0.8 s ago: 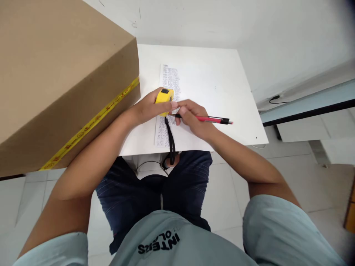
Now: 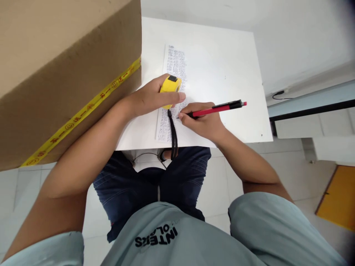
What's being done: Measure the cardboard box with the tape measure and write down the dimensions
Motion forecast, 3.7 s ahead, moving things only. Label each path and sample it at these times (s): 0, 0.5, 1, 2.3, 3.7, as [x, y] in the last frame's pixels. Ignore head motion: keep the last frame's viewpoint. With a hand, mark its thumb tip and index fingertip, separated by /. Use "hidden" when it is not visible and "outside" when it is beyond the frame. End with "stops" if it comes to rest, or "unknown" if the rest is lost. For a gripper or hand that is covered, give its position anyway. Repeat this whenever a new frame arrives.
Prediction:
red and black pen: [212, 110] [210, 112] [209, 113] [213, 113] [203, 88]
left hand: [185, 96]/[175, 92] [187, 98]/[177, 95] [187, 98]/[178, 95] [192, 99]/[179, 95] [196, 111]/[183, 93]
right hand: [177, 116]/[180, 122] [177, 116]/[180, 121] [178, 115]/[180, 121] [182, 115]/[184, 120] [206, 86]/[201, 79]

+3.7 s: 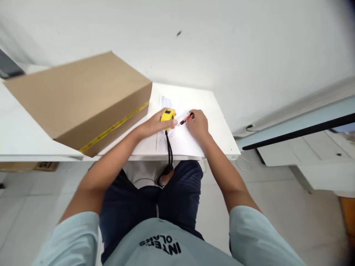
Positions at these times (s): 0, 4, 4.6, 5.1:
yellow tape measure: [168, 118] [175, 183] stops
right hand: [191, 118]/[187, 114] [180, 183]/[170, 171] [173, 194]/[170, 165] [174, 214]/[169, 157]

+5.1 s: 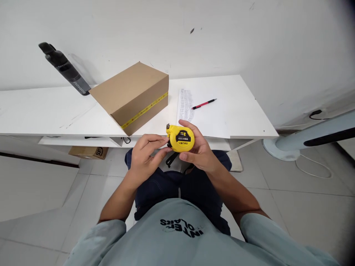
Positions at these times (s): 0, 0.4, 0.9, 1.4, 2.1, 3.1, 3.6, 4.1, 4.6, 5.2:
yellow tape measure: [181, 138] [182, 137] [160, 84] [158, 121] [142, 114] [161, 114] [181, 59] [172, 61] [174, 62] [174, 63]
left hand: [170, 149]/[170, 142] [172, 143]/[167, 138] [106, 83]/[100, 86] [104, 84]/[99, 81] [109, 89]/[110, 88] [108, 87]/[102, 90] [100, 113]/[98, 124] [115, 115]/[114, 125] stops
right hand: [179, 155]/[179, 123] [197, 118]/[172, 136] [154, 91]/[161, 87] [141, 128]/[150, 117] [127, 116]/[133, 106] [146, 120]/[158, 103] [185, 60]/[183, 52] [177, 65]/[178, 52] [178, 67]/[180, 54] [178, 68]/[180, 54]

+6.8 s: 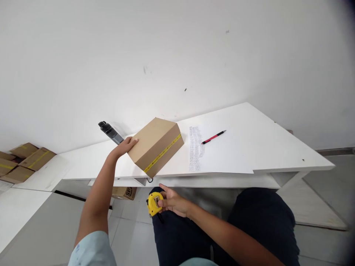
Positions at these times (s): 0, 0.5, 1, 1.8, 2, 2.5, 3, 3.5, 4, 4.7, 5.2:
yellow tape measure: [155, 203] [157, 195] [170, 181] [182, 140] [187, 138] [177, 141] [177, 141] [190, 178] [200, 186] [192, 137] [191, 137]
red and black pen: [214, 137] [214, 137] [214, 137] [214, 137] [214, 137] [214, 137] [214, 137] [214, 137] [214, 137] [220, 117] [219, 152]
cardboard box with yellow tape: [155, 146] [151, 145] [151, 141] [150, 135] stops
left hand: [138, 137]/[134, 138] [133, 148]/[132, 150] unknown
right hand: [158, 204]/[156, 182] [161, 196]/[155, 176] [173, 185]/[170, 149] [184, 150]/[188, 131] [190, 142]/[195, 125] [184, 148]/[184, 129] [184, 148]/[183, 128] [194, 183]/[195, 161] [208, 188]/[204, 176] [223, 124]/[221, 124] [200, 152]/[201, 148]

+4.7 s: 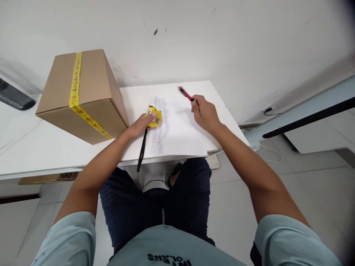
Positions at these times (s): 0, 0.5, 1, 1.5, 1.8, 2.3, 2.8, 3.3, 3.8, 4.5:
yellow tape measure: [154, 117] [153, 117] [153, 117] [154, 116] [154, 116] [155, 116] [155, 116] [155, 117] [155, 117] [162, 143]
red and black pen: [187, 95] [180, 137] [180, 135] [179, 135] [177, 135] [175, 135] [173, 136] [169, 136] [174, 133] [159, 153]
left hand: [157, 112]/[158, 124] [159, 110]/[155, 124] [162, 110]/[155, 126] [162, 111]/[157, 123] [161, 111]/[157, 124] [162, 111]/[157, 124] [162, 110]/[157, 123] [163, 111]/[159, 124] [163, 112]/[159, 123] [174, 154]/[165, 128]
right hand: [189, 104]/[185, 104] [162, 137]/[162, 130] [166, 136]/[168, 141] [167, 137]/[169, 141] [167, 137]/[169, 141] [168, 137]/[171, 141] [169, 136]/[172, 141] [169, 135]/[173, 140] [173, 128]/[175, 132] [173, 127]/[168, 118]

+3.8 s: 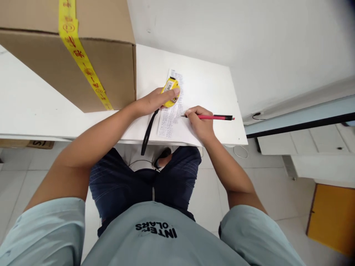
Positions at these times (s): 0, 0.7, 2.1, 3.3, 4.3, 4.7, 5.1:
yellow tape measure: [170, 92] [172, 126] [180, 185] [234, 80] [212, 189] [219, 141] [235, 111]
red and black pen: [209, 117] [248, 164] stops
cardboard box with yellow tape: [72, 44] [72, 44] [95, 69] [111, 98] [111, 98] [106, 90] [59, 99]
left hand: [182, 87]/[171, 101] [183, 140]/[179, 109] [151, 88]/[127, 82] [35, 131]/[33, 108] [189, 210]/[193, 213] [193, 126]/[170, 105] [63, 145]/[60, 139]
right hand: [184, 111]/[184, 116] [189, 109]/[183, 97] [190, 179]/[167, 171] [214, 91]/[228, 52] [215, 217]/[231, 150] [229, 148]/[230, 127] [242, 122]/[249, 84]

